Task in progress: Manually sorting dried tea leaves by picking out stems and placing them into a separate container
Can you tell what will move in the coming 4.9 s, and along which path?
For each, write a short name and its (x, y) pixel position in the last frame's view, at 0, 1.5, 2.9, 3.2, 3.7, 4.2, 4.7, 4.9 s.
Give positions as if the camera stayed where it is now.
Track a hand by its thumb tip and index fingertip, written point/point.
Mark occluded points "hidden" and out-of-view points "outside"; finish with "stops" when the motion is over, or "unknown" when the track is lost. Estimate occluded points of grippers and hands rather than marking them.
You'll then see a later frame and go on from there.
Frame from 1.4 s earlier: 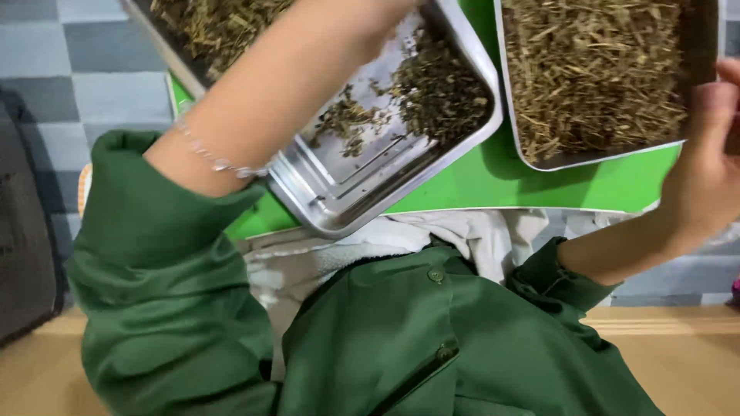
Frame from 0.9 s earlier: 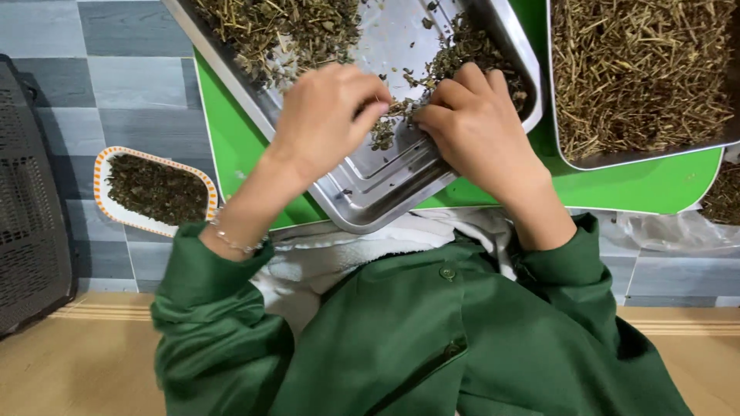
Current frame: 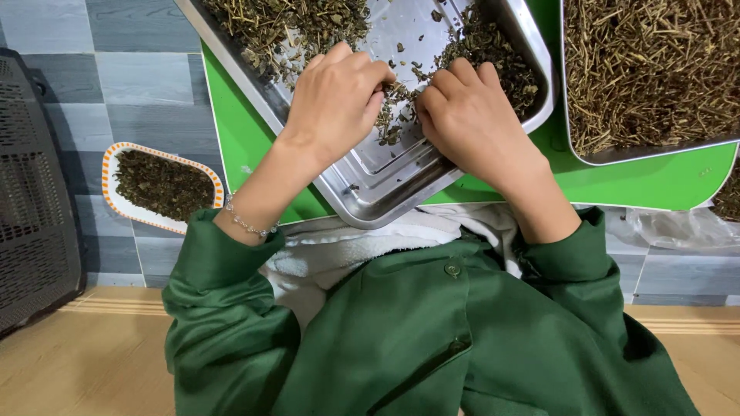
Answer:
left hand: (383, 89)/(388, 83) (390, 93)/(389, 88) (325, 106)/(367, 88) (337, 73)/(364, 65) (358, 62)/(391, 57) (406, 132)/(437, 130) (264, 118)/(288, 89) (271, 120)/(293, 99)
right hand: (418, 107)/(435, 108) (438, 122)/(441, 117) (422, 125)/(435, 136) (442, 165)/(443, 164) (452, 194)/(455, 187) (417, 180)/(412, 171) (404, 102)/(406, 94) (389, 97)/(392, 93)

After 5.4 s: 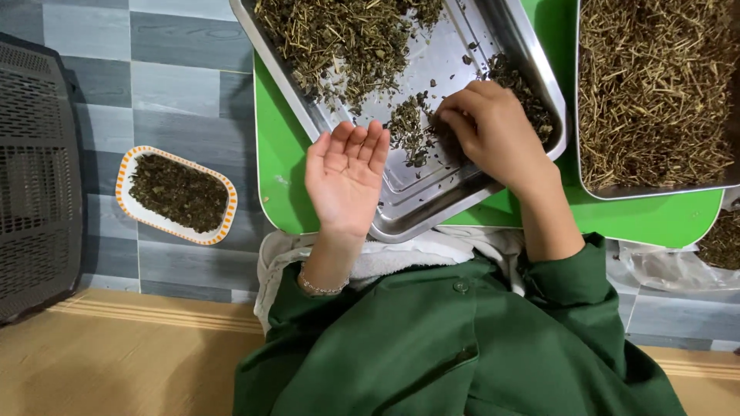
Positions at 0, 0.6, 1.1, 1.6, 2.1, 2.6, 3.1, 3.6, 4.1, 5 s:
small bunch of tea stems: hidden hidden hidden (392, 145) (391, 145) (394, 146) (400, 159) (386, 146) (389, 148) (399, 148)
left hand: (326, 135)/(348, 124) (330, 133)/(355, 122) (365, 129)/(386, 118) (366, 128)/(398, 113) (363, 130)/(390, 120) (365, 131)/(392, 122) (384, 133)/(420, 119) (364, 131)/(389, 121) (362, 134)/(387, 126) (374, 131)/(406, 113)
right hand: (438, 121)/(440, 117) (428, 134)/(442, 126) (432, 125)/(435, 121) (447, 132)/(450, 126) (451, 137)/(445, 129) (457, 131)/(457, 135) (430, 148)/(429, 143) (448, 131)/(448, 127) (439, 126)/(441, 125) (416, 149)/(416, 142)

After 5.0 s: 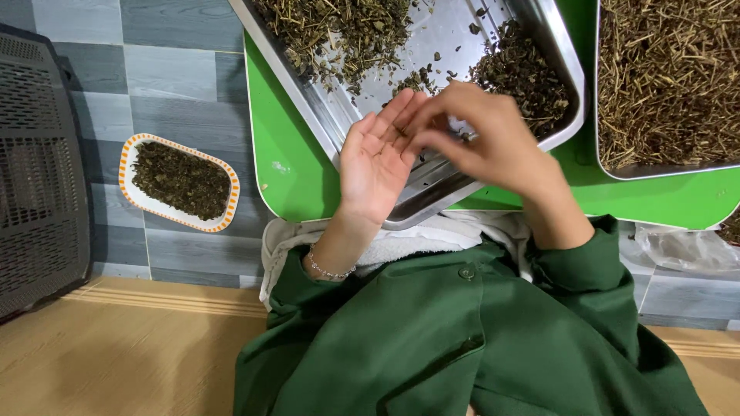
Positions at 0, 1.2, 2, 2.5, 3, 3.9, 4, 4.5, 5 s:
left hand: (373, 115)/(407, 94) (355, 117)/(379, 107) (372, 115)/(409, 96) (356, 114)/(390, 93) (354, 115)/(389, 95) (355, 115)/(387, 97) (355, 115)/(387, 98) (362, 113)/(394, 98) (386, 115)/(425, 102)
right hand: (417, 134)/(417, 126) (440, 123)/(448, 123) (447, 131)/(445, 133) (628, 58)/(620, 61) (566, 72)/(572, 72) (445, 110)/(443, 108) (447, 109)/(446, 109) (482, 99)/(478, 95) (455, 101)/(452, 89)

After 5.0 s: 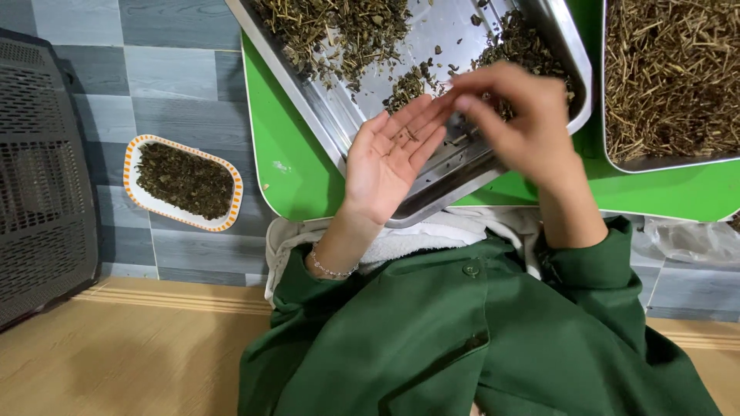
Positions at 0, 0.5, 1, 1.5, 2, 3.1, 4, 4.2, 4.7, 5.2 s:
small bunch of tea stems: (406, 135) (382, 128) (380, 130) (381, 132) (391, 136) (388, 131) (376, 129) stops
left hand: (384, 113)/(424, 99) (353, 113)/(388, 87) (350, 115)/(384, 89) (351, 115)/(385, 91) (368, 113)/(409, 90) (362, 114)/(399, 88) (344, 118)/(375, 89) stops
right hand: (455, 98)/(450, 85) (450, 96)/(447, 82) (449, 96)/(446, 84) (447, 79)/(460, 82) (422, 120)/(427, 110) (449, 94)/(450, 91) (432, 84)/(416, 61) (430, 82)/(425, 73) (423, 81)/(422, 74) (435, 67)/(446, 68)

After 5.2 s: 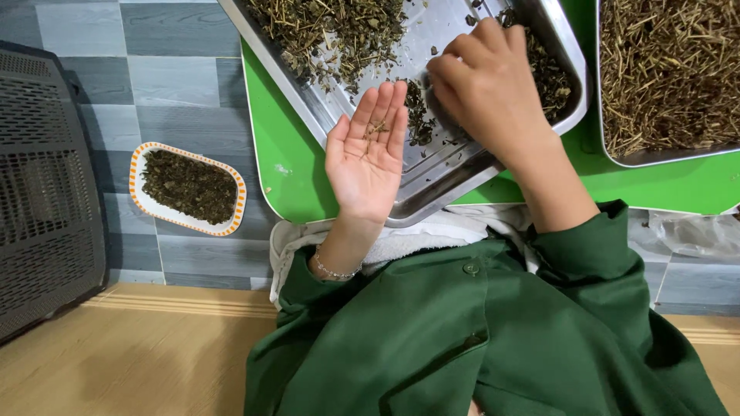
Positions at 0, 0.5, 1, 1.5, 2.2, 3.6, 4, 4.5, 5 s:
small bunch of tea stems: (376, 128) (397, 129) (389, 129) (389, 131) (388, 131) (389, 132) (390, 133) (391, 133) hidden
pile of dark tea leaves: (546, 72) (522, 72) (497, 72) (527, 62) (526, 71) (507, 74) (499, 73) (499, 75) (522, 61)
left hand: (347, 116)/(376, 92) (369, 112)/(407, 91) (361, 113)/(394, 90) (360, 116)/(393, 94) (359, 117)/(392, 96) (361, 117)/(394, 96) (361, 118)/(394, 97) (363, 117)/(394, 98) (442, 124)/(454, 105)
right hand: (430, 67)/(441, 68) (452, 99)/(454, 51) (473, 133)/(467, 68) (430, 175)/(444, 92) (437, 205)/(460, 125) (506, 81)/(508, 73) (486, 86)/(493, 71) (488, 77)/(488, 66) (497, 94)/(494, 79)

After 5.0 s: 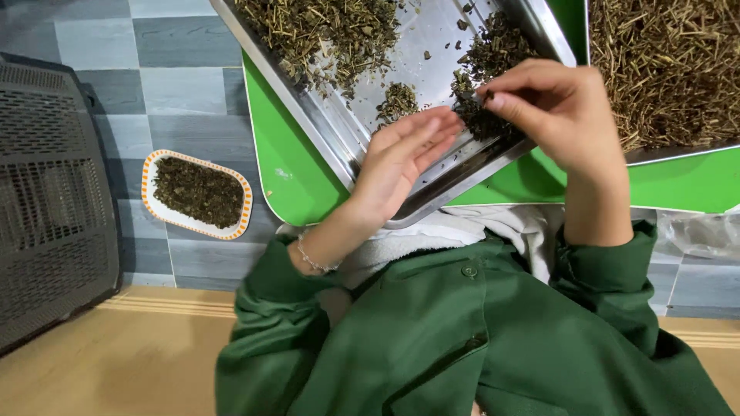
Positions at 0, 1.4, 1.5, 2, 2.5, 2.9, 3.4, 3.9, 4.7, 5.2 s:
small bunch of tea stems: hidden (434, 137) (434, 138) (436, 141) (430, 143) (428, 146) (425, 149) (422, 152) (420, 144) (357, 129)
left hand: (434, 129)/(447, 110) (451, 108)/(464, 109) (453, 110)/(465, 108) (453, 117)/(463, 119) (441, 129)/(423, 135) (435, 119)/(413, 142) (433, 100)/(428, 133) (432, 101)/(450, 120) (425, 100)/(461, 99) (338, 89)/(370, 76)
right hand: (486, 99)/(483, 85) (514, 81)/(501, 51) (491, 110)/(483, 78) (513, 97)/(508, 80) (546, 105)/(536, 95) (547, 101)/(540, 98) (559, 101)/(546, 90) (547, 85)/(537, 70) (473, 120)/(471, 105) (426, 169)/(445, 85)

